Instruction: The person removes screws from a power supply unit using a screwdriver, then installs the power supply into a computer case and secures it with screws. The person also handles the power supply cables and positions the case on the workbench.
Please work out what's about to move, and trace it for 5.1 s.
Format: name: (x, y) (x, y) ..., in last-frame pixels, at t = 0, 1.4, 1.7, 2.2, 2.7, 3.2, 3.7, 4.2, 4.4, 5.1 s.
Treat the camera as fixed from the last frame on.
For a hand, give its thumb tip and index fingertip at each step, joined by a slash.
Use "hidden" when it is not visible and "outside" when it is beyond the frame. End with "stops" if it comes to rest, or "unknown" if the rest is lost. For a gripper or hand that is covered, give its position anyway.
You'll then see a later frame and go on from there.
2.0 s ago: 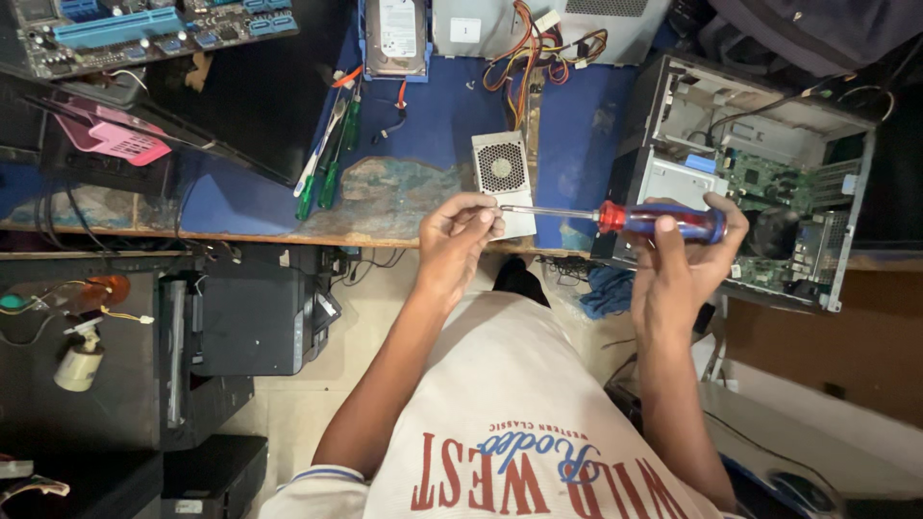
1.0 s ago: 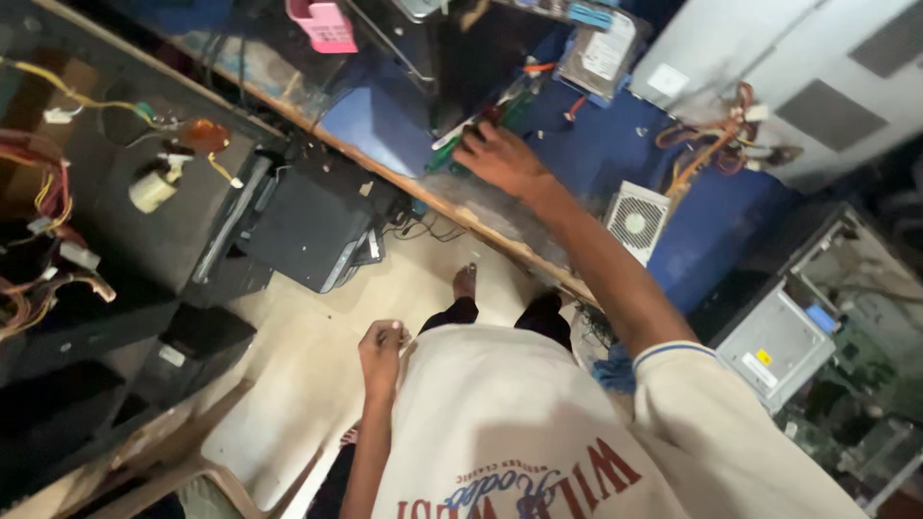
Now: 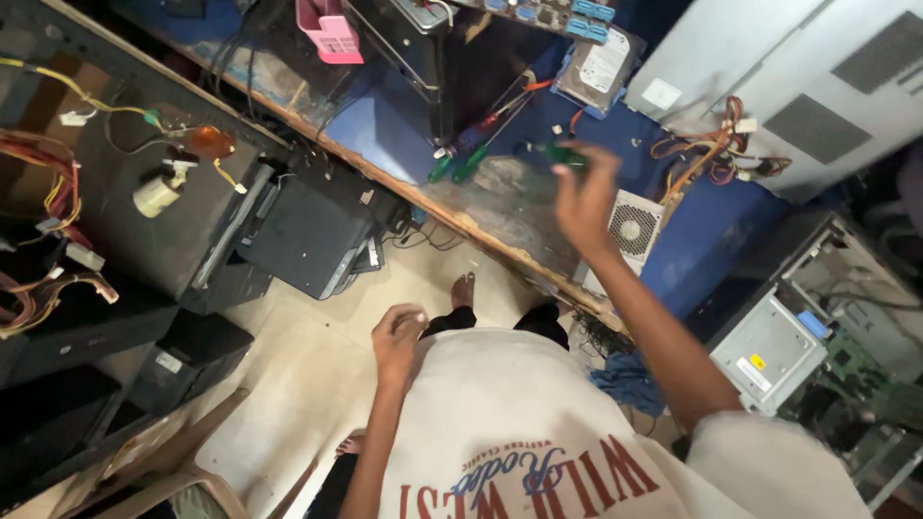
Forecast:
green-handled screwdriver: (560, 154) (689, 354) (693, 351) (671, 349) (694, 305) (672, 284) (660, 273) (625, 250) (631, 249) (619, 250)
silver power supply with cables: (626, 238) (626, 238) (626, 238) (626, 238) (626, 238) (626, 238) (626, 238) (616, 268) stops
left hand: (422, 317)/(421, 311) (565, 295)/(571, 289) (564, 303)/(568, 296) (576, 324)/(580, 313) (471, 294)/(471, 286) (422, 313)/(418, 307) (428, 304)/(427, 299) (620, 271)/(646, 246) (616, 261)/(631, 250) (615, 259)/(621, 251)
right hand: (560, 163)/(579, 151) (753, 374)/(760, 378) (723, 366)/(770, 362) (709, 359)/(735, 344) (711, 312)/(761, 305) (671, 290)/(710, 280) (652, 278)/(683, 264) (627, 267)/(646, 256) (629, 279)/(640, 256) (633, 268)/(642, 254)

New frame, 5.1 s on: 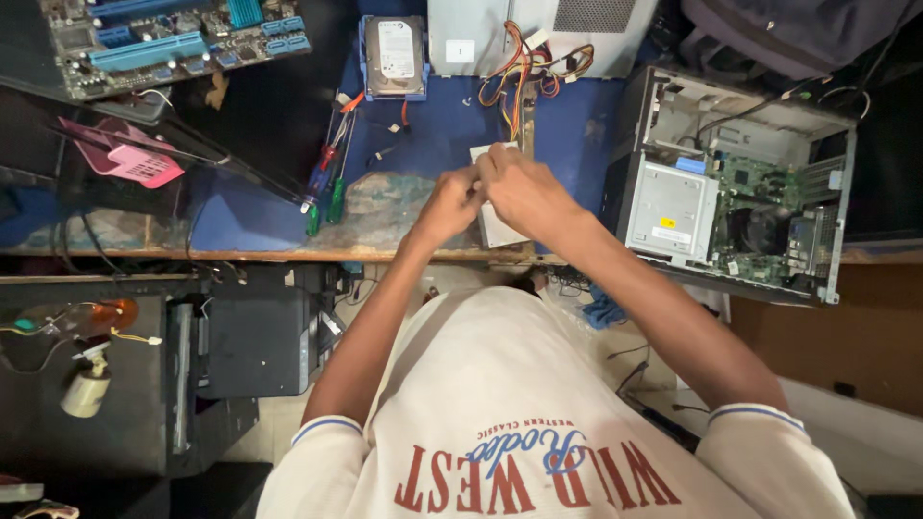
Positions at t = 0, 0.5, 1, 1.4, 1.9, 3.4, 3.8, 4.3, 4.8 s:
left hand: (485, 189)/(485, 179) (488, 188)/(489, 178) (486, 184)/(485, 172) (482, 184)/(485, 175) (486, 187)/(491, 171) (485, 180)/(491, 165) (483, 182)/(479, 157) stops
right hand: (489, 185)/(489, 169) (504, 189)/(493, 171) (499, 184)/(485, 165) (489, 185)/(486, 167) (480, 176)/(496, 163) (480, 175)/(492, 158) (495, 176)/(475, 154) (494, 177)/(498, 157) (495, 182)/(476, 156)

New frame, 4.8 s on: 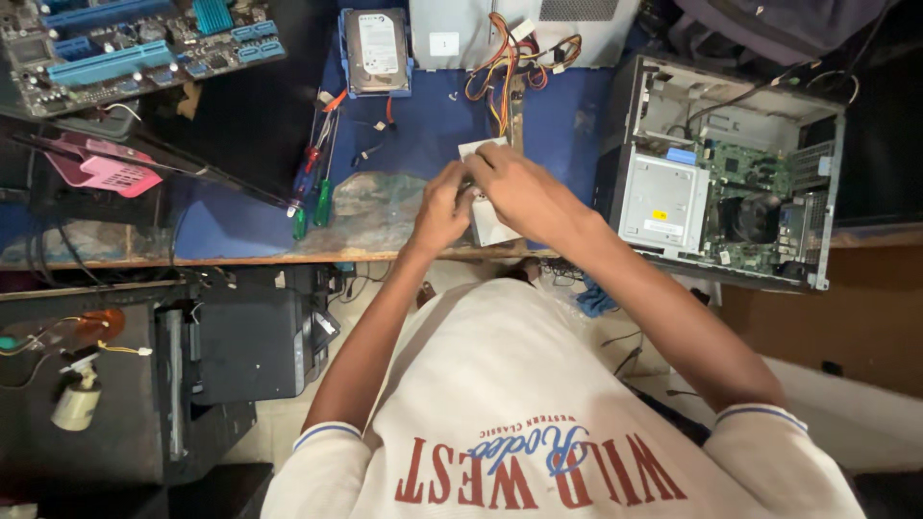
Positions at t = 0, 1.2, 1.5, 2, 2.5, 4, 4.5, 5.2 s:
green-handled screwdriver: (467, 180) (467, 180) (466, 177) (466, 172) hidden (746, 163) (756, 172) (798, 29)
silver power supply with cables: (489, 195) (489, 195) (488, 193) (485, 187) (485, 180) hidden hidden (500, 178)
left hand: (473, 189)/(473, 171) (480, 189)/(480, 163) (479, 182)/(473, 173) (472, 178)/(467, 164) (469, 187)/(473, 183) outside outside (625, 4)/outside
right hand: (491, 192)/(471, 167) (500, 189)/(470, 166) (491, 182)/(481, 169) (469, 188)/(475, 168) (462, 172)/(483, 158) (779, 148)/(768, 151) (801, 161)/(786, 163) (850, 40)/(853, 51)

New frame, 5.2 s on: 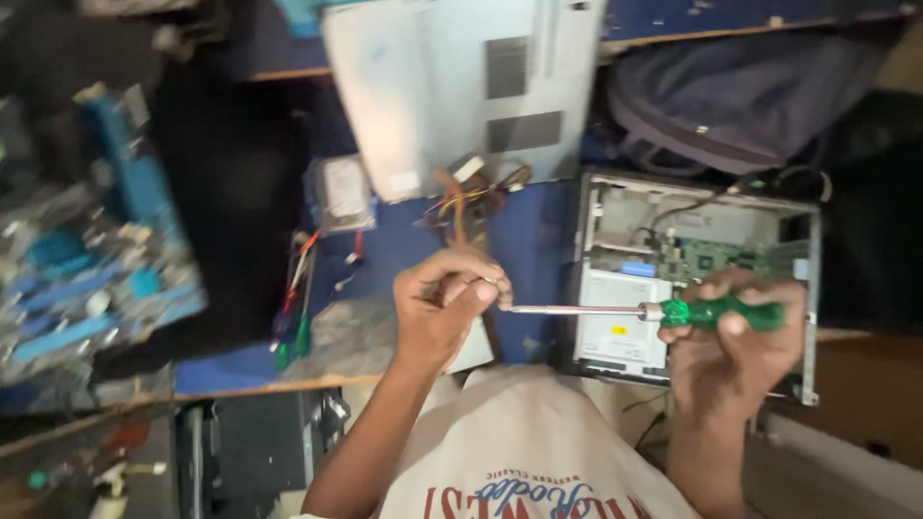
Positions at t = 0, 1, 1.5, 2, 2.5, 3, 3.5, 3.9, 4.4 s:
green-handled screwdriver: (663, 311) (514, 375) (510, 297) (495, 284) (446, 281) (447, 274) (453, 268) stops
silver power supply with cables: (469, 343) (469, 343) (450, 329) (452, 324) (451, 324) (443, 335) (447, 333) (451, 329) (452, 326)
left hand: (491, 287)/(494, 275) (394, 381)/(390, 365) (446, 312)/(426, 276) (454, 316)/(434, 275) (453, 314)/(434, 274) (449, 285)/(450, 270) (458, 284)/(462, 278) (462, 273)/(462, 261) (464, 268)/(463, 260)
right hand: (726, 311)/(738, 310) (579, 366)/(599, 346) (529, 292)/(552, 276) (497, 284)/(515, 270) (445, 288)/(449, 267) (440, 289)/(449, 264) (452, 282)/(466, 264) (469, 290)/(445, 260) (454, 270)/(462, 249)

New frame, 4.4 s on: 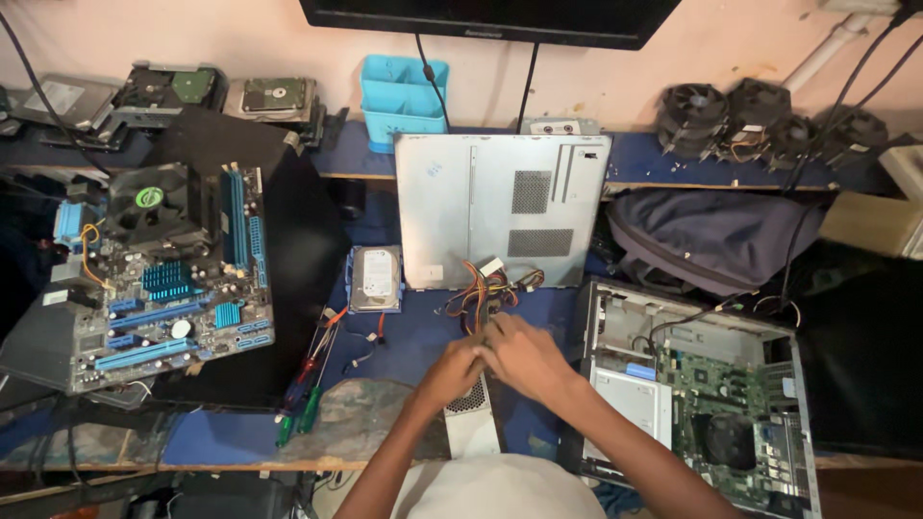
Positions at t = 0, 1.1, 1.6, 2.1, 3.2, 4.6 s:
green-handled screwdriver: (480, 350) (481, 353) (480, 360) (478, 353) (491, 351) (506, 358)
left hand: (487, 356)/(486, 349) (484, 362)/(487, 349) (485, 369)/(494, 355) (487, 364)/(492, 353) (491, 361)/(496, 339) (475, 416)/(452, 354)
right hand: (483, 352)/(491, 334) (504, 368)/(485, 339) (476, 361)/(495, 350) (501, 369)/(480, 338) (488, 358)/(498, 340) (503, 362)/(520, 363)

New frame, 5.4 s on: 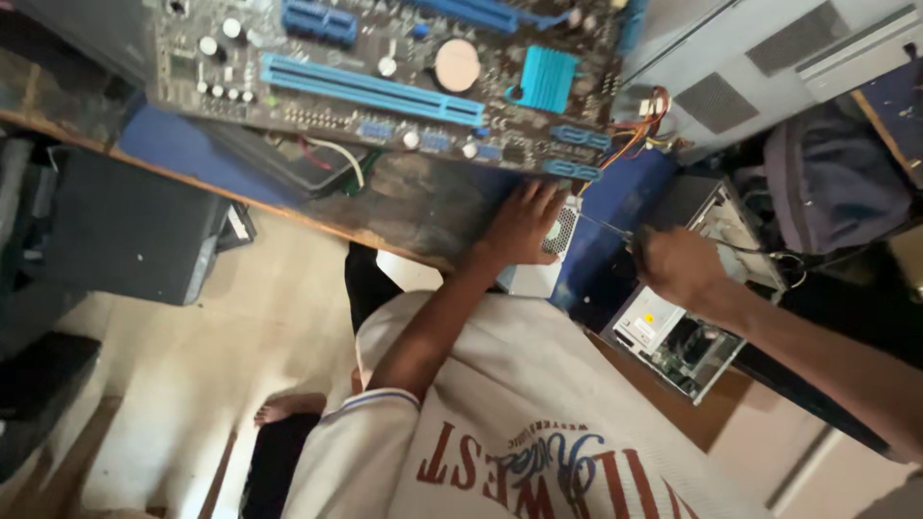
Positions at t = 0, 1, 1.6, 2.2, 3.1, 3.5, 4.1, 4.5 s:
blue and red screwdriver: (378, 134) (378, 134) (381, 131) (384, 129) (402, 140) stops
green-handled screwdriver: (629, 236) (563, 290) (376, 139) (399, 183) stops
silver power supply with cables: (542, 245) (548, 250) (540, 253) (540, 253) (558, 258) (564, 318) (439, 461) (412, 494)
open computer case: (692, 288) (692, 288) (692, 288) (692, 288) (707, 306) (692, 294) (634, 285) (564, 251)
left hand: (553, 257)/(563, 193) (556, 285)/(549, 247) (391, 183)/(395, 131) (405, 190)/(400, 153) (587, 251)/(563, 212) (581, 306)/(558, 279) (465, 469)/(397, 447) (436, 499)/(373, 485)
right hand: (642, 260)/(644, 242) (557, 312)/(561, 295) (518, 336)/(518, 320) (540, 356)/(541, 339) (682, 303)/(688, 292) (647, 270)/(668, 266) (547, 297)/(567, 286) (450, 263)/(479, 244)

